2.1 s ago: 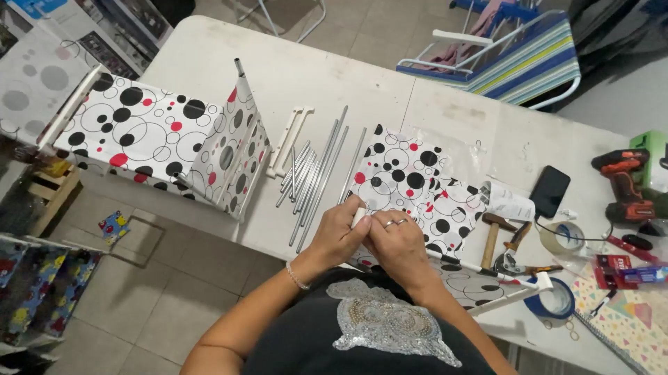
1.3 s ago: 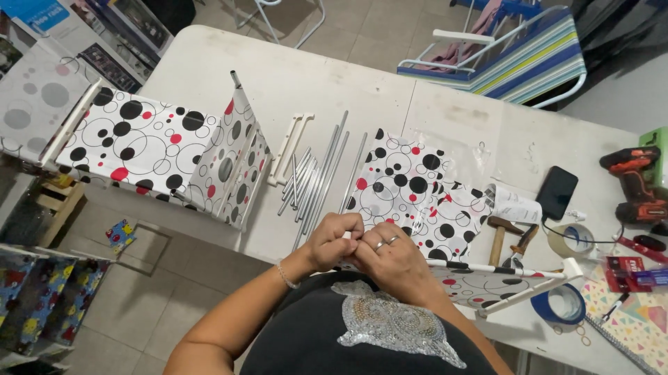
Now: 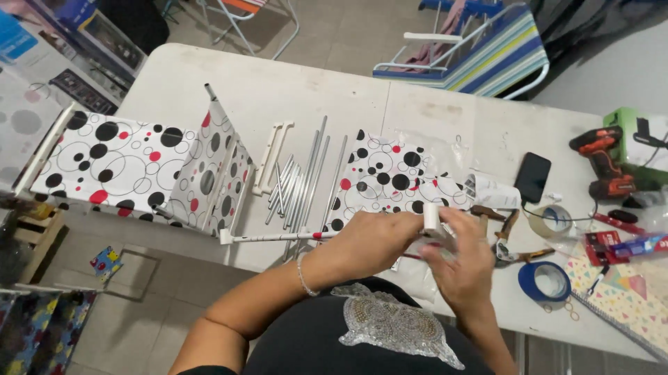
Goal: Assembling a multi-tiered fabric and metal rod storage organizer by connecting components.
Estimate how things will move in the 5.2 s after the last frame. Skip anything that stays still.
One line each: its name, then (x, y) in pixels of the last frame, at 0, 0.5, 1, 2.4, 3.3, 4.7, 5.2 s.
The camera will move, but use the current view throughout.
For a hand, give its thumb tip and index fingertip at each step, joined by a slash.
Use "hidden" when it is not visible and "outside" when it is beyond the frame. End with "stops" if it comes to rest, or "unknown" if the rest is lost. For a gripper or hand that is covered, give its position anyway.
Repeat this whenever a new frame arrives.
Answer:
polka-dot fabric shelf panel with metal rods: (326, 237) (320, 243) (313, 254) (329, 270) (377, 245) (484, 259) (501, 272)
white plastic connector bar: (227, 246) (211, 237) (200, 251) (249, 257) (288, 302) (561, 221) (610, 234)
left hand: (405, 241)/(420, 229) (412, 242)/(419, 235) (412, 265)/(406, 256) (416, 338)/(415, 339) (376, 222)/(399, 230) (405, 307)/(377, 301) (395, 318)/(385, 310)
right hand: (424, 251)/(442, 213) (435, 239)/(430, 231) (432, 262)/(424, 247) (425, 332)/(432, 335) (532, 226)/(526, 195) (387, 297)/(396, 294) (386, 310)/(384, 301)

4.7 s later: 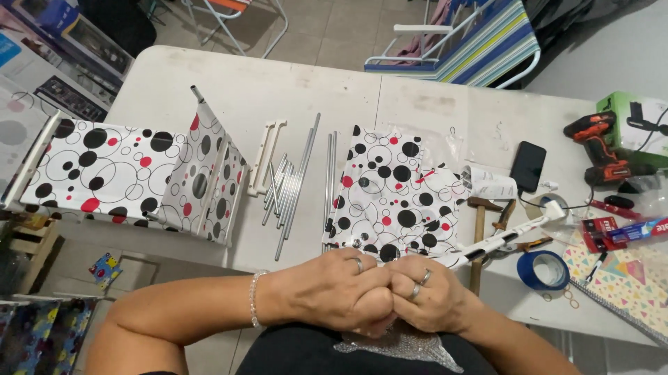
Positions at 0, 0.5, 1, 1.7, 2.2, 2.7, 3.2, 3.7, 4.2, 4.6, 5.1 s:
polka-dot fabric shelf panel with metal rods: (475, 253) (493, 266) (488, 284) (474, 257) (459, 266) (460, 270) (433, 276) (411, 215) (408, 188) (397, 200) (397, 213)
white plastic connector bar: (551, 213) (599, 224) (576, 266) (554, 261) (539, 241) (559, 255) (545, 252) (401, 271) (288, 224) (217, 194) (267, 182)
left hand: (397, 305)/(368, 300) (388, 316)/(378, 309) (386, 303)/(371, 279) (397, 223)/(388, 217) (411, 249)/(395, 223) (401, 251)/(398, 228) (403, 248)/(401, 228) (336, 175)/(333, 134) (380, 164)/(388, 154) (321, 167)/(294, 132) (274, 171)/(272, 144)
right hand: (380, 295)/(389, 291) (379, 309)/(377, 300) (384, 291)/(382, 283) (391, 219)/(396, 217) (387, 247)/(401, 233) (388, 246)/(404, 240) (395, 246)/(401, 242) (530, 177)/(515, 178) (504, 187)/(556, 166) (519, 191)/(512, 194) (528, 190)/(519, 189)

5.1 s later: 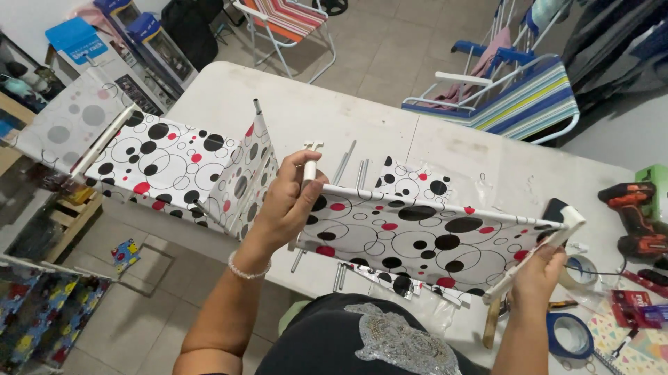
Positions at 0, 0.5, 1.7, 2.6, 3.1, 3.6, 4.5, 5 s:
polka-dot fabric shelf panel with metal rods: (423, 242) (477, 253) (540, 305) (498, 298) (453, 271) (473, 207) (481, 313) (477, 315)
white plastic connector bar: (306, 193) (399, 262) (389, 301) (412, 261) (440, 196) (397, 177) (405, 285) (383, 272)
left hand: (320, 181)/(322, 158) (417, 274)/(411, 249) (398, 304)/(364, 289) (405, 275)/(383, 272) (404, 223)/(396, 235) (392, 172)/(400, 200) (404, 292)/(421, 277) (394, 277)/(398, 268)
right hand: (556, 243)/(546, 241) (395, 258)/(407, 248) (391, 306)/(429, 297) (430, 282)/(465, 277) (492, 204)/(508, 224) (374, 267)/(403, 246) (410, 272)/(442, 281) (405, 271)/(423, 263)

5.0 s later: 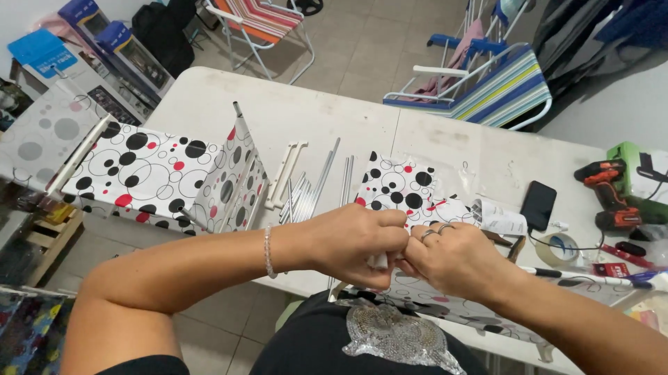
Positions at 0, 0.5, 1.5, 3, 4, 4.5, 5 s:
polka-dot fabric shelf panel with metal rods: (470, 297) (456, 277) (431, 256) (379, 231) (354, 207) stops
white plastic connector bar: (376, 262) (372, 219) (381, 189) (383, 153) (365, 187) stops
left hand: (387, 266)/(391, 257) (386, 208)/(381, 222) (389, 170)/(379, 199) (420, 213)/(432, 199) (417, 273)/(412, 270) (414, 279)/(409, 278) (420, 282)/(415, 285)
right hand: (397, 261)/(414, 251) (403, 211)/(424, 211) (397, 184)/(414, 188) (425, 226)/(402, 212) (385, 288)/(382, 251) (408, 264)/(406, 237) (388, 272)/(391, 234)

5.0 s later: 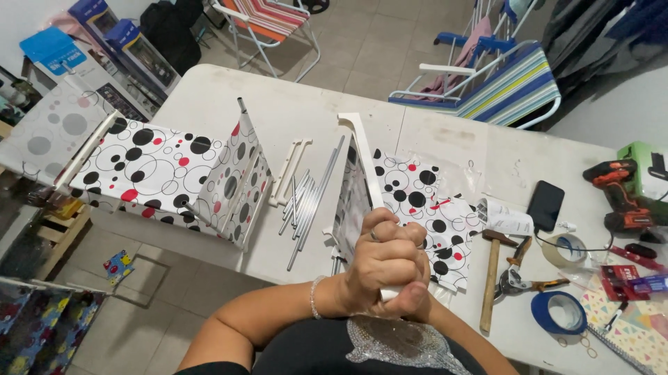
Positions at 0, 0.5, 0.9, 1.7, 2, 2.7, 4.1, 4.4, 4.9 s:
polka-dot fabric shelf panel with metal rods: (355, 203) (348, 197) (328, 216) (331, 216) (324, 220) (367, 245) (474, 243) (466, 269) (473, 301)
white plastic connector bar: (371, 187) (356, 187) (338, 205) (342, 204) (339, 210) (318, 169) (378, 200) (367, 230) (321, 234)
left hand: (420, 283)/(416, 286) (412, 287)/(433, 250) (413, 320)/(449, 242) (430, 305)/(457, 260) (442, 306)/(436, 257) (376, 200)/(380, 177) (354, 252)/(367, 240) (376, 261)/(366, 246) (311, 179)/(306, 197)
right hand: (391, 272)/(394, 234) (391, 267)/(400, 228) (398, 281)/(414, 247) (422, 275)/(421, 239) (420, 278)/(415, 231) (385, 233)/(381, 217) (415, 191)/(432, 179) (392, 238)/(417, 234) (441, 243)/(465, 242)

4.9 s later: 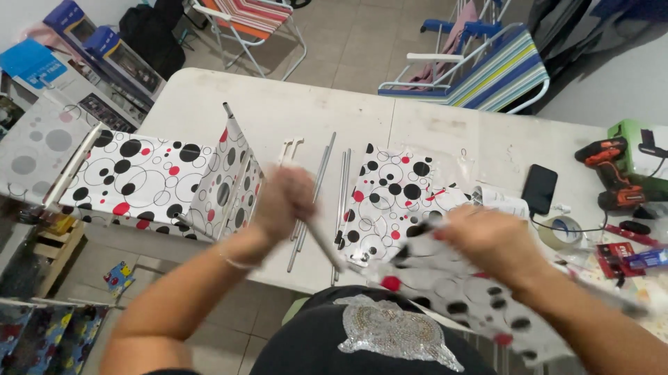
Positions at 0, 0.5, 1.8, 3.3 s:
polka-dot fabric shelf panel with metal rods: (470, 286) (462, 226) (437, 213) (388, 213)
white plastic connector bar: (315, 231) (323, 184) (290, 164) hidden
left hand: (301, 177)/(298, 195) (315, 133)/(333, 142) (321, 150)/(309, 140) (317, 128)/(321, 130)
right hand: (435, 232)/(459, 229) (480, 173)/(501, 186) (509, 187)/(504, 209) (601, 262)/(580, 231)

